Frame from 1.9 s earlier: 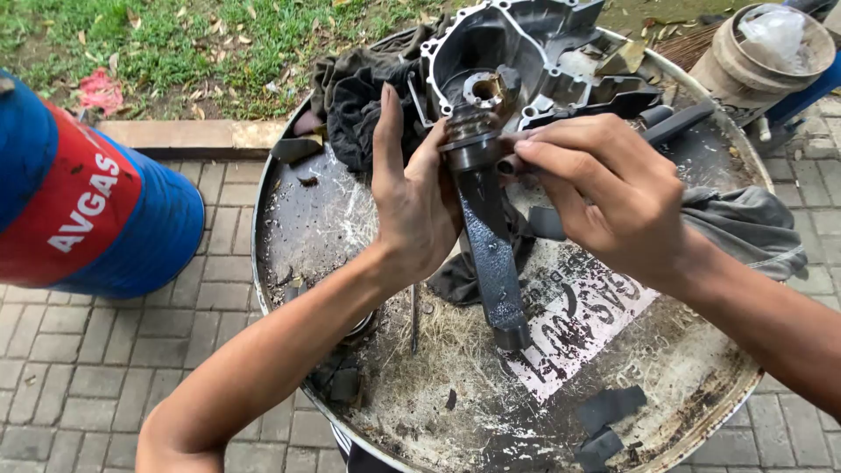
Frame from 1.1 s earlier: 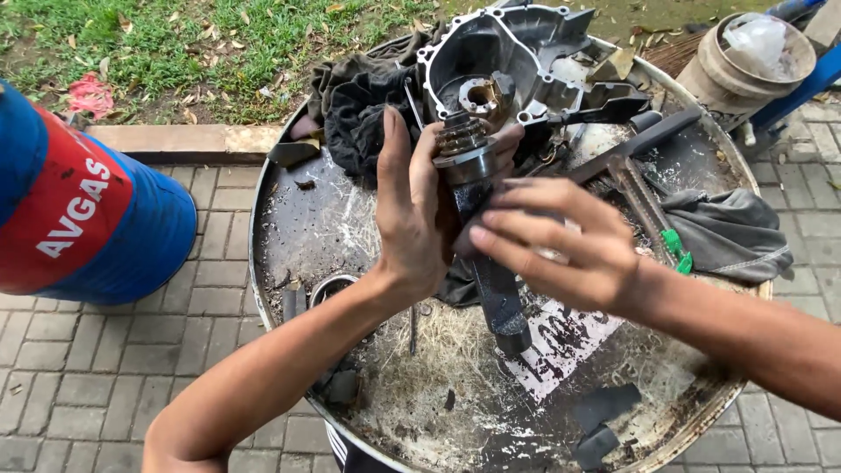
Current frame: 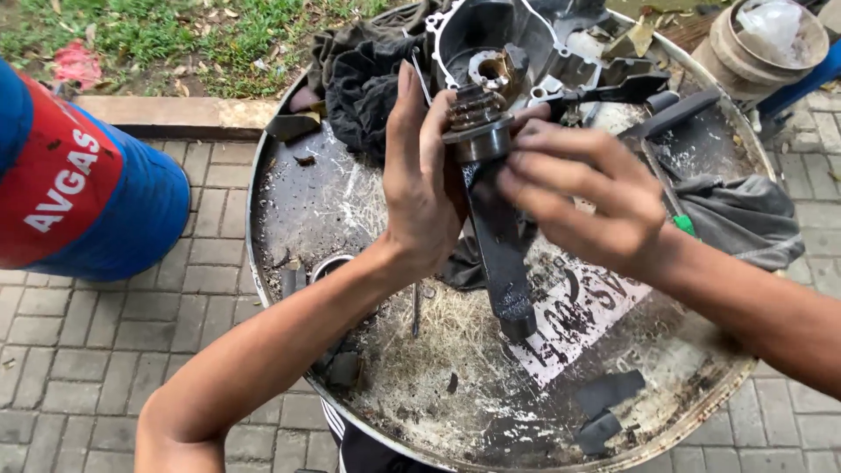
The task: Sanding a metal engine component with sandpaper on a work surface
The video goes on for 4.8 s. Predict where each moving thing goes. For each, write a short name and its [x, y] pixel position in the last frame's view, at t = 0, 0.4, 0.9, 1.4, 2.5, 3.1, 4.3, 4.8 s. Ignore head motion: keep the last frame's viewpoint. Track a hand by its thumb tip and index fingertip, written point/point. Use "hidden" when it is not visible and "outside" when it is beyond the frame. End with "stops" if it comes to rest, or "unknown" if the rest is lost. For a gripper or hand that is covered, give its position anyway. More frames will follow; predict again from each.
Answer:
folded piece of sandpaper: [490, 187] [478, 212] [476, 215] [474, 217] [485, 176] [529, 160] [480, 196] [481, 202]
left hand: [433, 126]/[407, 67] [390, 115]/[405, 59] [411, 119]/[411, 62] [414, 118]/[407, 60] [427, 116]/[406, 62] [380, 66]/[483, 103] [383, 80]/[486, 89] [390, 79]/[495, 97]
right hand: [510, 182]/[504, 180] [484, 242]/[475, 232] [489, 249]/[473, 234] [486, 247]/[470, 237] [536, 189]/[495, 174] [530, 154]/[536, 160] [497, 191]/[500, 189] [509, 203]/[495, 197]

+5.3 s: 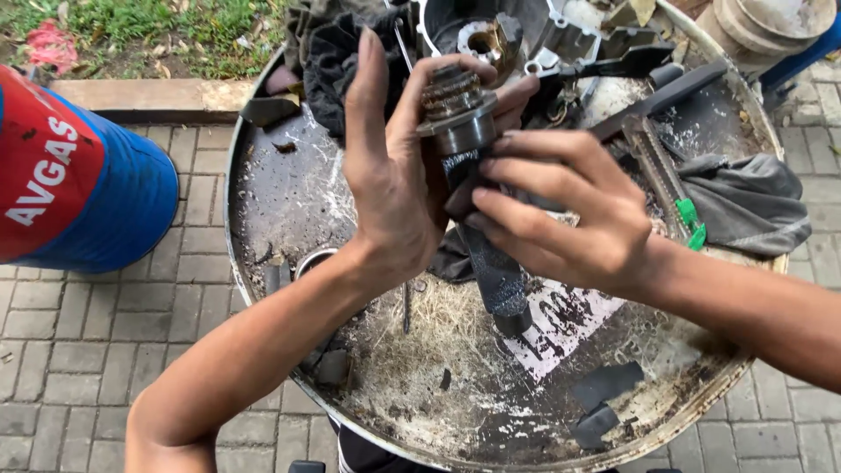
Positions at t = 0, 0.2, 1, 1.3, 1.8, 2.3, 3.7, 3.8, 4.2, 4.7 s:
dark metal engine shaft with gear and bearing: [476, 192] [472, 196] [466, 193] [466, 196] [469, 194] [438, 180] [418, 167] [417, 165] stops
folded piece of sandpaper: [468, 192] [468, 183] [454, 193] [454, 207] [455, 212] [467, 184] [468, 227] [469, 227] [468, 210] [476, 202]
left hand: [356, 62]/[475, 77] [357, 65]/[471, 80] [359, 59]/[471, 79] [355, 62]/[464, 79] [355, 60]/[471, 81] [431, 72]/[429, 78] [370, 55]/[381, 69] [371, 55]/[381, 70] [372, 54]/[379, 71] [365, 54]/[376, 70]
right hand: [479, 199]/[487, 183] [499, 188]/[485, 183] [486, 201]/[471, 189] [478, 207]/[469, 204] [476, 215]/[469, 208] [506, 171]/[478, 186] [462, 256]/[475, 227] [467, 256]/[479, 225] [460, 244]/[470, 220] [472, 233]/[487, 186]

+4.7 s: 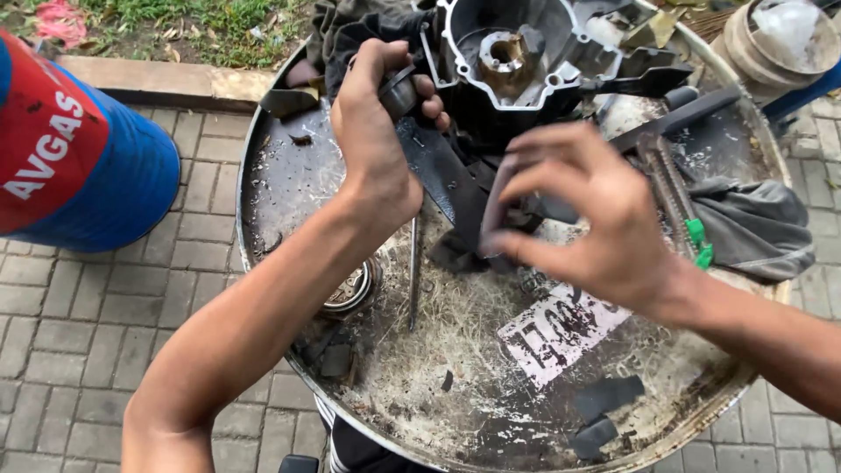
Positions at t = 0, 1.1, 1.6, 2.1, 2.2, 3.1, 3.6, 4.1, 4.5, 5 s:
folded piece of sandpaper: [497, 204] [487, 232] [484, 231] [486, 231] [494, 213] [485, 225] [488, 218] [491, 207] [481, 225] [521, 163]
right hand: [489, 235]/[509, 189] [476, 259]/[491, 220] [475, 260]/[490, 221] [472, 262]/[488, 222] [471, 250]/[490, 218] [474, 254]/[491, 234] [477, 249]/[492, 233] [481, 241]/[494, 227] [469, 252]/[479, 231] [508, 209]/[537, 167]

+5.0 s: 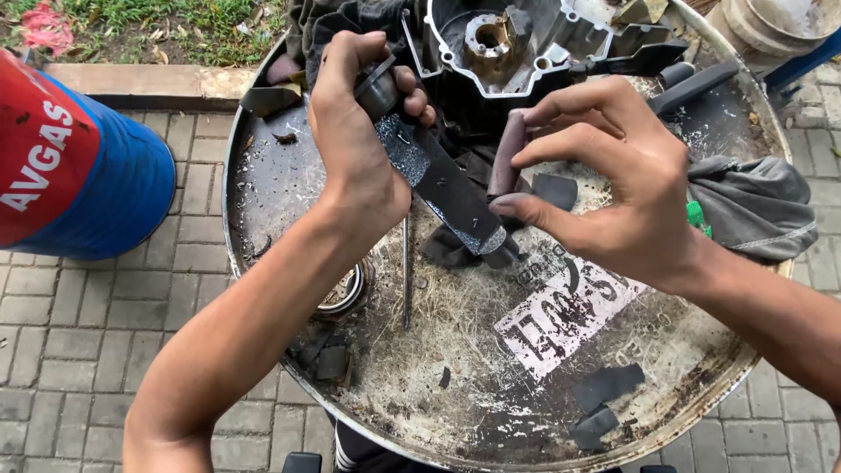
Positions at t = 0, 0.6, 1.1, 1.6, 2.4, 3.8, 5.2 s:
folded piece of sandpaper: [506, 155] [450, 211] [461, 216] [458, 207] [477, 206] [457, 201] [456, 207]
left hand: [376, 39]/[384, 61] [373, 40]/[384, 63] [374, 38]/[381, 63] [374, 41]/[382, 64] [364, 47]/[381, 64] [364, 59]/[384, 77] [369, 55]/[381, 75]
right hand: [494, 203]/[522, 159] [449, 249]/[460, 218] [454, 246]/[459, 222] [455, 242]/[466, 209] [468, 226]/[460, 172] [455, 238]/[467, 199] [445, 242]/[457, 201]

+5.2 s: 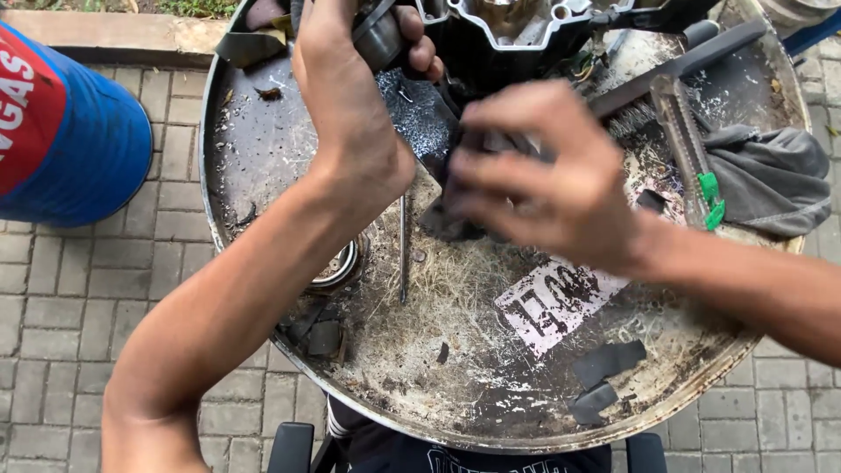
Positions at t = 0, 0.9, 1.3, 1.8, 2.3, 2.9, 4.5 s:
dark metal engine shaft with gear and bearing: [422, 116] [421, 118] [421, 116] [418, 116] [420, 118] [419, 122] [466, 84]
folded piece of sandpaper: [460, 171] [479, 209] [486, 196] [484, 191] [484, 198] [481, 207] [559, 62]
left hand: outside/[379, 8] outside/[385, 11] outside/[385, 20] outside/[381, 21] outside/[385, 15] outside/[381, 5] outside
right hand: [447, 210]/[462, 163] [463, 228]/[498, 201] [473, 222]/[503, 198] [474, 216]/[504, 189] [475, 227]/[501, 199] [477, 234]/[501, 205] [546, 90]/[573, 43]

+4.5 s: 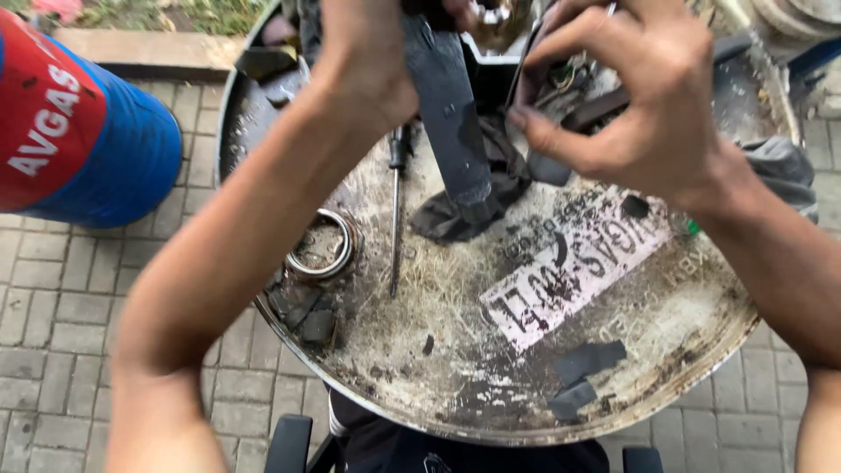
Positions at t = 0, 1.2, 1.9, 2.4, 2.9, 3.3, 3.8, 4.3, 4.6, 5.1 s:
dark metal engine shaft with gear and bearing: [445, 99] [442, 106] [448, 99] [456, 99] [449, 92] [454, 80] [457, 92] [448, 96] [451, 86] [462, 96]
folded piece of sandpaper: [526, 79] [473, 124] [474, 100] [469, 105] [474, 63] [463, 97] [472, 102] [455, 122] [458, 116] [457, 154]
left hand: outside outside/[418, 33] outside outside outside outside outside outside outside [471, 50]/outside
right hand: [514, 103]/[538, 62] [455, 176]/[479, 127] [476, 149]/[485, 86] [461, 152]/[488, 96] [467, 112]/[492, 58] [456, 138]/[477, 98] [470, 106]/[487, 114] [464, 132]/[466, 131] [476, 120]/[464, 119] [459, 154]/[468, 154]

